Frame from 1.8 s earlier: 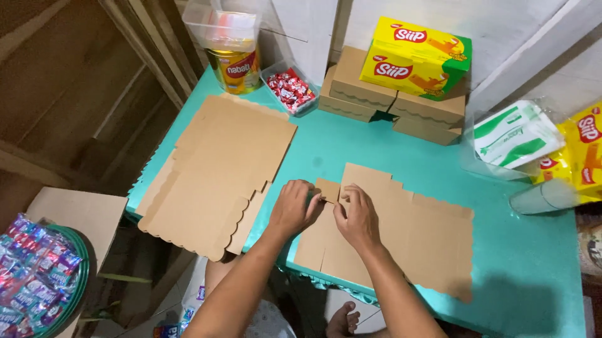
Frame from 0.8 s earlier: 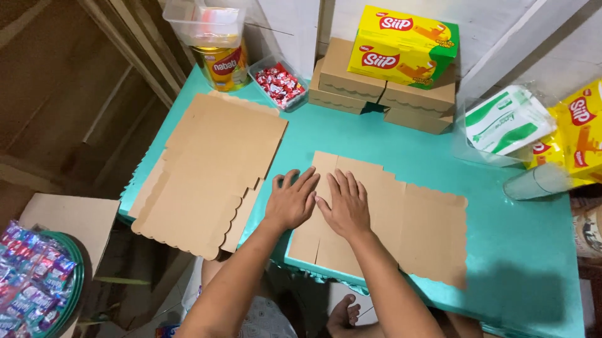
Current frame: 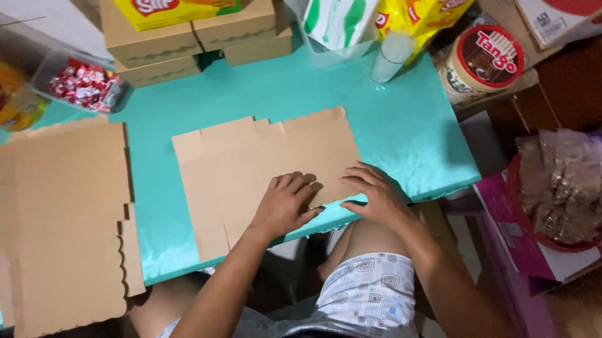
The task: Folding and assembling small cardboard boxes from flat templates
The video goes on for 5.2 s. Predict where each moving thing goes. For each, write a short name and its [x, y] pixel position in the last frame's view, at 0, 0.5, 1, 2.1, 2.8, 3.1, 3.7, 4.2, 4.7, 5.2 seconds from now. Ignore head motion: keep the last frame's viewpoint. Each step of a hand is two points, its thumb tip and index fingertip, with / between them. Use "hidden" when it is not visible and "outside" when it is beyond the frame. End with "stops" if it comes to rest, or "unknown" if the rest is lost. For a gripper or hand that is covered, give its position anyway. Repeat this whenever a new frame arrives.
brown cardboard box template: [271, 178] [267, 180] [267, 179] [265, 184] [266, 185] [266, 188] [266, 186] [261, 189] [255, 187] [254, 184]
left hand: [323, 211]/[315, 192] [314, 192]/[311, 174] [308, 190]/[311, 177] [316, 199]/[321, 195] [360, 198]/[350, 192] [359, 198]/[354, 183] [357, 197]/[353, 184] [326, 155]/[324, 140] [322, 148]/[316, 122] [309, 157]/[325, 133]
right hand: [342, 201]/[343, 179] [347, 179]/[349, 165] [328, 184]/[328, 182] [357, 201]/[359, 175] [370, 186]/[366, 178] [362, 179]/[362, 175] [366, 179]/[364, 175] [343, 142]/[346, 126] [337, 129]/[331, 111] [340, 140]/[325, 134]

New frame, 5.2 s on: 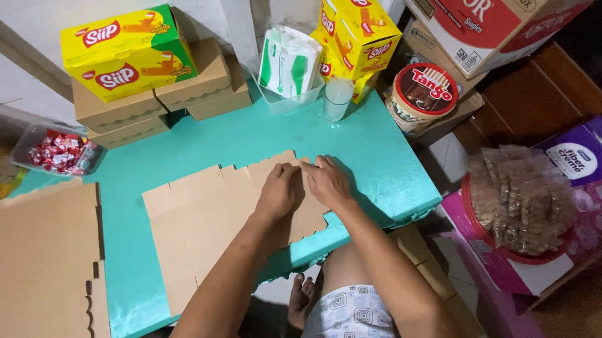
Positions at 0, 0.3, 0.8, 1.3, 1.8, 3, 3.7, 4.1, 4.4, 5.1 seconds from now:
brown cardboard box template: [237, 223] [243, 225] [253, 224] [245, 223] [243, 223] [243, 226] [256, 224] stops
left hand: [286, 192]/[299, 166] [287, 191]/[300, 171] [250, 179]/[250, 169] [247, 179]/[249, 172] [252, 181]/[255, 181] [254, 196]/[252, 185] [237, 198]/[230, 180] [229, 197]/[229, 181] [227, 194]/[232, 183] [228, 208]/[241, 198]
right hand: [314, 172]/[300, 167] [319, 170]/[319, 175] [307, 165]/[304, 154] [296, 155]/[304, 164] [299, 165]/[292, 162] [299, 179]/[294, 172] [259, 171]/[258, 165] [258, 173]/[260, 169] [256, 177]/[259, 179] [248, 208]/[244, 196]

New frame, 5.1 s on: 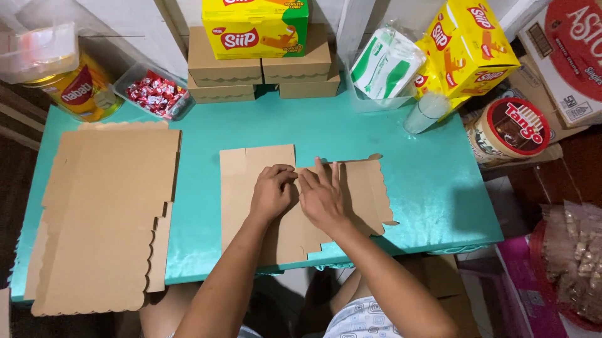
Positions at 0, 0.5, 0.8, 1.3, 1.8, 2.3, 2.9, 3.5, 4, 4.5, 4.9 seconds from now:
brown cardboard box template: [303, 207] [303, 207] [313, 213] [317, 205] [314, 205] [313, 206] [316, 207] [304, 212] [296, 214] [314, 222] [330, 229]
left hand: [285, 185]/[297, 179] [285, 185]/[296, 180] [265, 177]/[276, 170] [248, 172]/[253, 160] [240, 160]/[256, 169] [254, 164]/[261, 178] [253, 164]/[262, 168] [284, 205]/[273, 205] [301, 207]/[310, 185] [319, 218]/[301, 195] [301, 216]/[292, 191]
right hand: [304, 189]/[301, 177] [314, 185]/[315, 175] [316, 176]/[315, 167] [299, 150]/[303, 138] [291, 166]/[293, 167] [281, 192]/[286, 180] [289, 193]/[289, 175] [327, 198]/[354, 180] [312, 193]/[336, 173] [305, 173]/[317, 153] [295, 184]/[302, 162]

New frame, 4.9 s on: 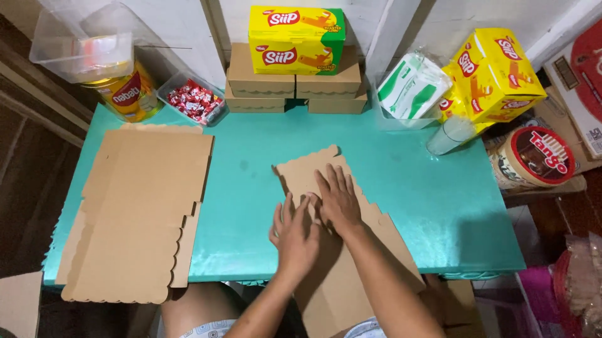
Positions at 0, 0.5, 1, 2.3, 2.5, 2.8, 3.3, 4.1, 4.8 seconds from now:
brown cardboard box template: [342, 240] [350, 238] [349, 237] [353, 233] [352, 232] [353, 231] [359, 233] [351, 235] [351, 235]
left hand: [316, 225]/[308, 200] [284, 220]/[277, 200] [286, 227]/[270, 204] [293, 222]/[268, 200] [292, 222]/[266, 200] [293, 220]/[267, 201] [278, 212]/[274, 212] [274, 205]/[278, 208] [274, 207]/[278, 209]
right hand: [311, 192]/[319, 172] [304, 209]/[307, 180] [297, 200]/[304, 170] [277, 193]/[278, 193] [277, 196]/[277, 195] [286, 202]/[286, 197] [291, 205]/[289, 201] stops

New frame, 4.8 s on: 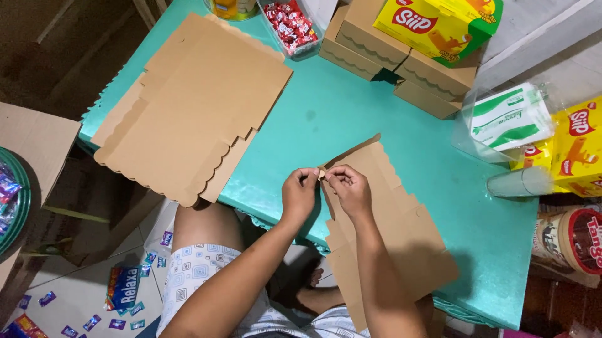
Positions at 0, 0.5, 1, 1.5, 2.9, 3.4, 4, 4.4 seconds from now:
brown cardboard box template: [384, 231] [385, 232] [386, 230] [386, 231] [386, 232] [382, 224] [377, 218] [375, 219]
left hand: [316, 173]/[317, 176] [317, 173]/[318, 177] [320, 175]/[319, 180] [317, 177]/[319, 180] [318, 178]/[321, 175] [322, 181]/[320, 169] [321, 192]/[316, 190] [323, 198]/[319, 197]
right hand: [329, 178]/[328, 174] [328, 179]/[328, 176] [329, 179]/[327, 175] [332, 174]/[328, 172] [329, 180]/[328, 178] [338, 224]/[345, 201] [328, 224]/[333, 208] [348, 219]/[346, 219]

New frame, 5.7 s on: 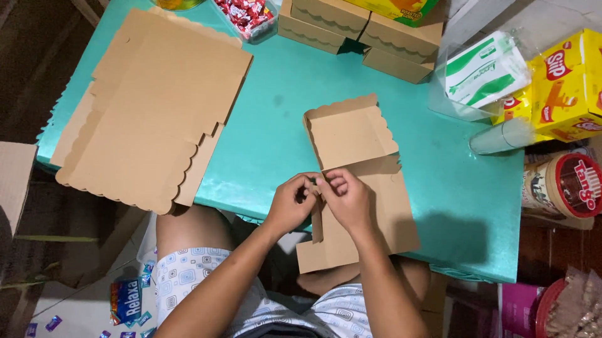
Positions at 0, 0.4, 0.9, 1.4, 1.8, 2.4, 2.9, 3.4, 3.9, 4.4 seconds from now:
left hand: [311, 193]/[306, 197] [308, 189]/[306, 194] [308, 184]/[310, 186] [313, 183]/[316, 184] [314, 182]/[315, 184] [313, 181]/[317, 184] [316, 178]/[317, 185] [317, 178]/[318, 183] [305, 174]/[316, 183] [307, 178]/[317, 183]
right hand: [321, 184]/[327, 179] [326, 187]/[323, 184] [328, 183]/[327, 181] [325, 184]/[326, 186] [328, 183]/[326, 187] [334, 178]/[329, 179] [327, 183]/[322, 178] [323, 184]/[320, 182] [316, 188]/[326, 185] [322, 188]/[325, 188]

